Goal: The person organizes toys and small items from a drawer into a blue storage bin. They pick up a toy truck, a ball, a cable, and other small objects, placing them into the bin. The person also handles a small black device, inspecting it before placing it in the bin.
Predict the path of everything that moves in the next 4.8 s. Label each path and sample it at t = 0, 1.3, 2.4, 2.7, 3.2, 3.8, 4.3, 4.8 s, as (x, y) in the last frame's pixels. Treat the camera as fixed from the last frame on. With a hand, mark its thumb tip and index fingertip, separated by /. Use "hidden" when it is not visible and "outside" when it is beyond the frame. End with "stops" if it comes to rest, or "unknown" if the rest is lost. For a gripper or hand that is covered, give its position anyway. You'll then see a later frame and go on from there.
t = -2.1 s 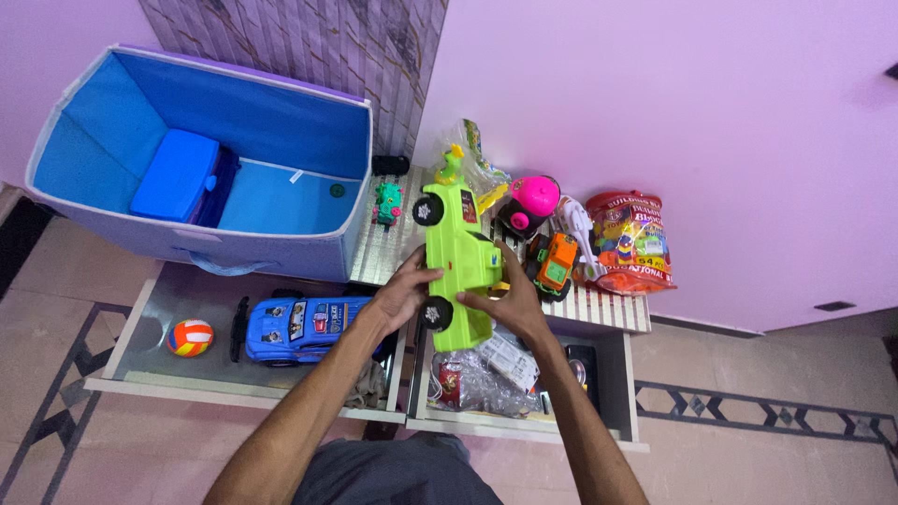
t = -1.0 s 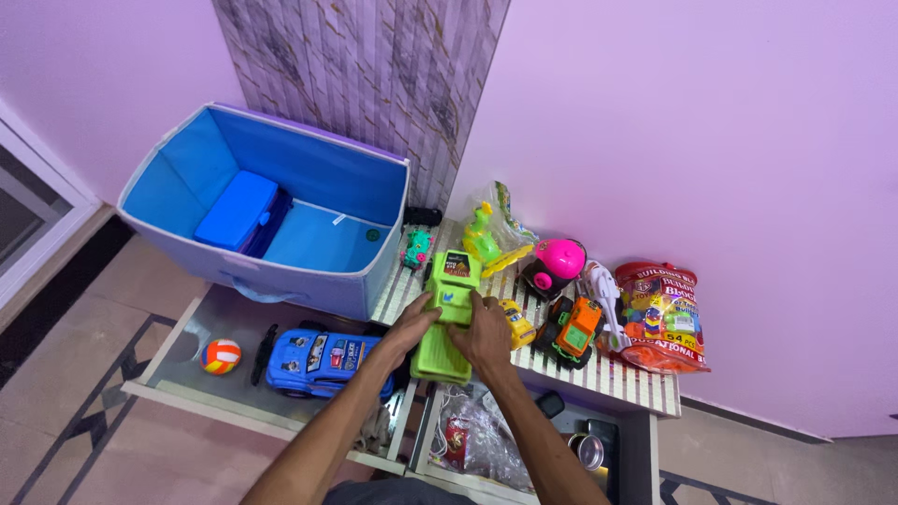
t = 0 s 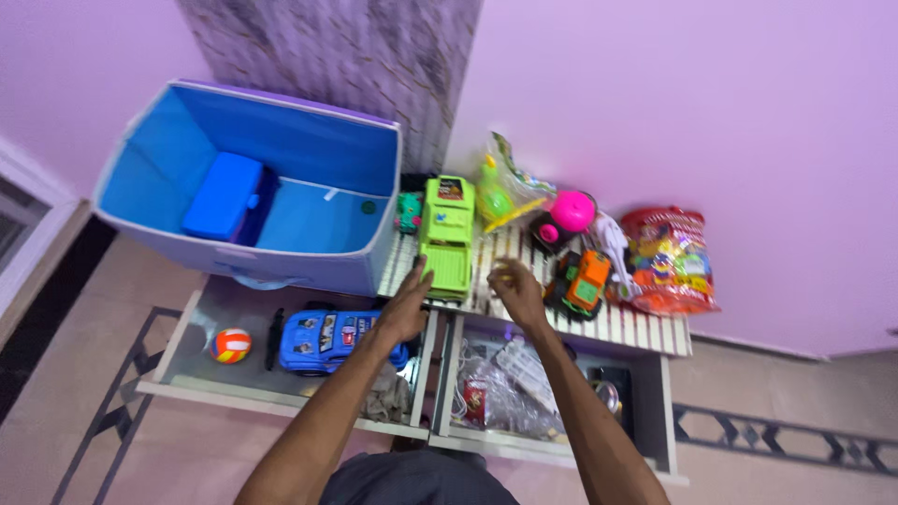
bunch of long white packets: (523, 372) (530, 371) (542, 326) (481, 264) (296, 174) (279, 198) (253, 205) (228, 186)
left hand: (418, 314)/(430, 272) (428, 358)/(437, 352) (518, 315)/(520, 312) (468, 252)/(476, 243) (287, 151)/(326, 144) (232, 181)/(233, 178) (223, 210)/(224, 185) (213, 214)/(234, 182)
right hand: (492, 279)/(495, 260) (532, 432)/(529, 406) (588, 351)/(597, 342) (514, 302)/(516, 258) (326, 193)/(321, 188) (273, 216)/(293, 200) (245, 213)/(253, 197) (251, 221)/(260, 216)

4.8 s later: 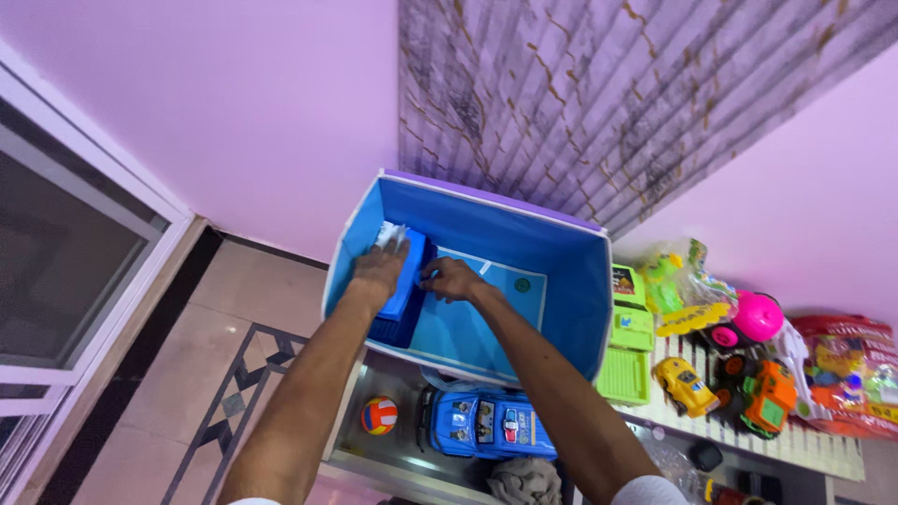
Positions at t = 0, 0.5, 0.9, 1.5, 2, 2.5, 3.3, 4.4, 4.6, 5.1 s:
bundled white cable: outside outside outside outside outside outside outside outside outside (697, 498)
crumpled clear plastic bag with red packet: (673, 467) (673, 467) (673, 467) (673, 467) (673, 467) (676, 478) outside outside outside outside
left hand: (385, 274)/(404, 241) (397, 282)/(416, 241) (519, 293)/(521, 277) (739, 423)/(738, 410) (632, 445)/(635, 437) (596, 444)/(597, 438) (612, 464)/(614, 451) (611, 444)/(617, 436) (632, 451)/(638, 449) (641, 446)/(645, 439)
right hand: (421, 286)/(423, 277) (494, 301)/(494, 290) (610, 294)/(596, 283) (726, 441)/(711, 429) (684, 495)/(675, 477) (661, 497)/(664, 477) outside outside outside (682, 468)/(680, 457)

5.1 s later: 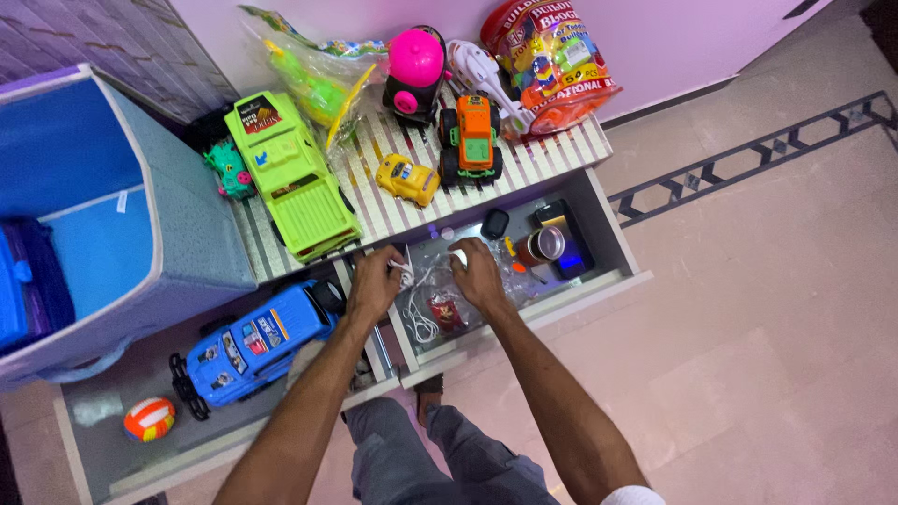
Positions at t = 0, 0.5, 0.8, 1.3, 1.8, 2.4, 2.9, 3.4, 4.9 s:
bundled white cable: (415, 299) (412, 285) (410, 285) (410, 286) (411, 281) (402, 276) (412, 281) (406, 278) (377, 269)
left hand: (397, 272)/(398, 262) (400, 262)/(403, 254) (399, 261)/(400, 251) (399, 261)/(400, 251) (401, 259)/(402, 250) (397, 257)/(399, 247) (407, 255)/(414, 255) (404, 250)/(403, 253) (371, 262)/(368, 262)
right hand: (455, 260)/(454, 251) (441, 263)/(441, 231) (446, 271)/(449, 238) (445, 264)/(435, 235) (430, 246)/(427, 239) (426, 250)/(428, 244) (423, 252)/(418, 256) (451, 229)/(445, 226) (481, 258)/(478, 243)

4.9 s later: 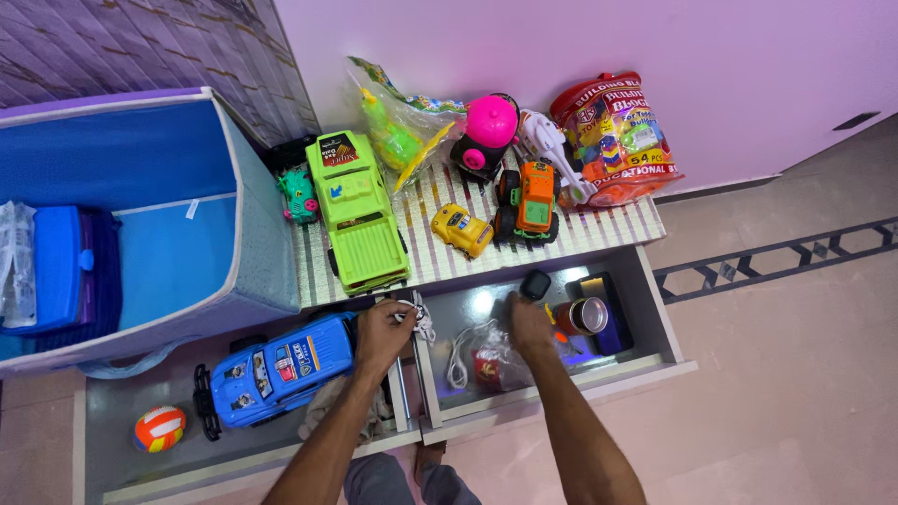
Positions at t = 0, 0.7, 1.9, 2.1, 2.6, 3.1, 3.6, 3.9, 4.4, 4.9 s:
bundled white cable: (424, 321) (428, 325) (452, 284) (437, 289) (386, 288) (290, 259) (140, 249) (28, 291) outside outside
small flat black device: hidden hidden (449, 239) (438, 241) (392, 240) (290, 205) (132, 175) (17, 204) outside outside
left hand: (414, 311)/(412, 311) (421, 317)/(419, 313) (452, 281)/(452, 272) (441, 278)/(439, 270) (401, 289)/(388, 279) (294, 245)/(286, 242) (117, 228)/(125, 223) (35, 260)/(36, 252) outside outside
right hand: (516, 322)/(515, 306) (471, 328)/(473, 328) (466, 266)/(458, 261) (458, 269)/(452, 261) (413, 264)/(411, 261) (324, 244)/(320, 239) (167, 192)/(168, 188) (45, 251)/(42, 250) (75, 234)/(83, 228) (84, 266)/(82, 262)

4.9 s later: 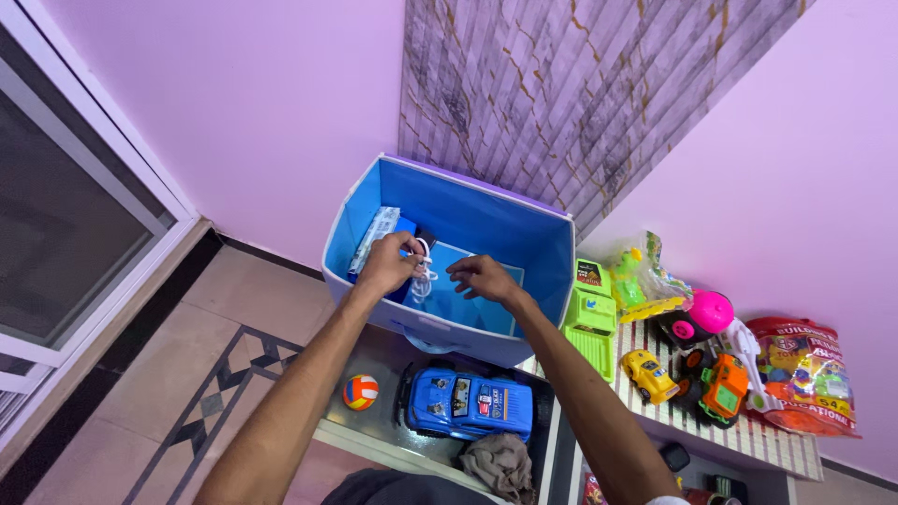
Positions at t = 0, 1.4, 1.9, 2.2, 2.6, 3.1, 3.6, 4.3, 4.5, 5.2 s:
small flat black device: (425, 240) (431, 273) stops
left hand: (420, 257)/(421, 254) (430, 262)/(433, 254) (472, 245)/(473, 242) (598, 303)/(601, 296) (649, 398)/(655, 389) (619, 432)/(619, 417) (605, 468)/(584, 437) (598, 454)/(576, 438) (592, 453)/(575, 440) (583, 452)/(576, 445)
right hand: (456, 276)/(447, 271) (464, 278)/(458, 255) (578, 280)/(574, 271) (681, 363)/(677, 355) (691, 442)/(687, 436) outside outside outside/(711, 501) outside/(702, 502) outside

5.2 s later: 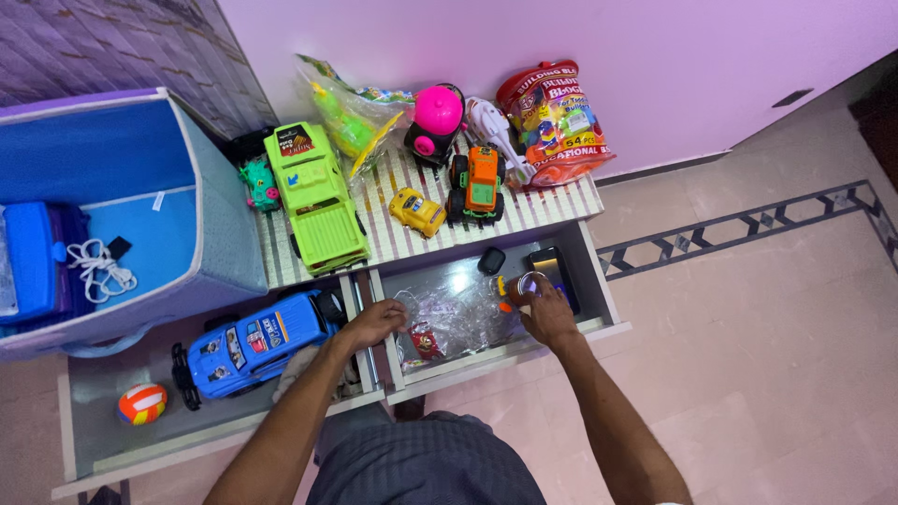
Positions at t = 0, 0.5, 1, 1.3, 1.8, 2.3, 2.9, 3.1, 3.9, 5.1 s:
small clear bag with orange and yellow pieces: (504, 297) (504, 297) (504, 297) (501, 295) (496, 292) (432, 272) (376, 250) (360, 235) (245, 201) (161, 183)
left hand: (404, 318)/(404, 312) (407, 319)/(403, 315) (397, 311)/(400, 310) (386, 294)/(388, 293) (393, 293)/(395, 293) (414, 276)/(417, 281) (383, 239)/(395, 244) (349, 224)/(373, 226) (263, 202)/(248, 164) (144, 175)/(176, 182)
right hand: (521, 318)/(525, 295) (513, 302)/(512, 281) (499, 325)/(485, 298) (504, 309)/(496, 288) (509, 296)/(503, 279) (450, 269)/(451, 255) (392, 247)/(388, 223) (384, 240)/(376, 208) (297, 189)/(287, 155) (260, 167)/(253, 167)

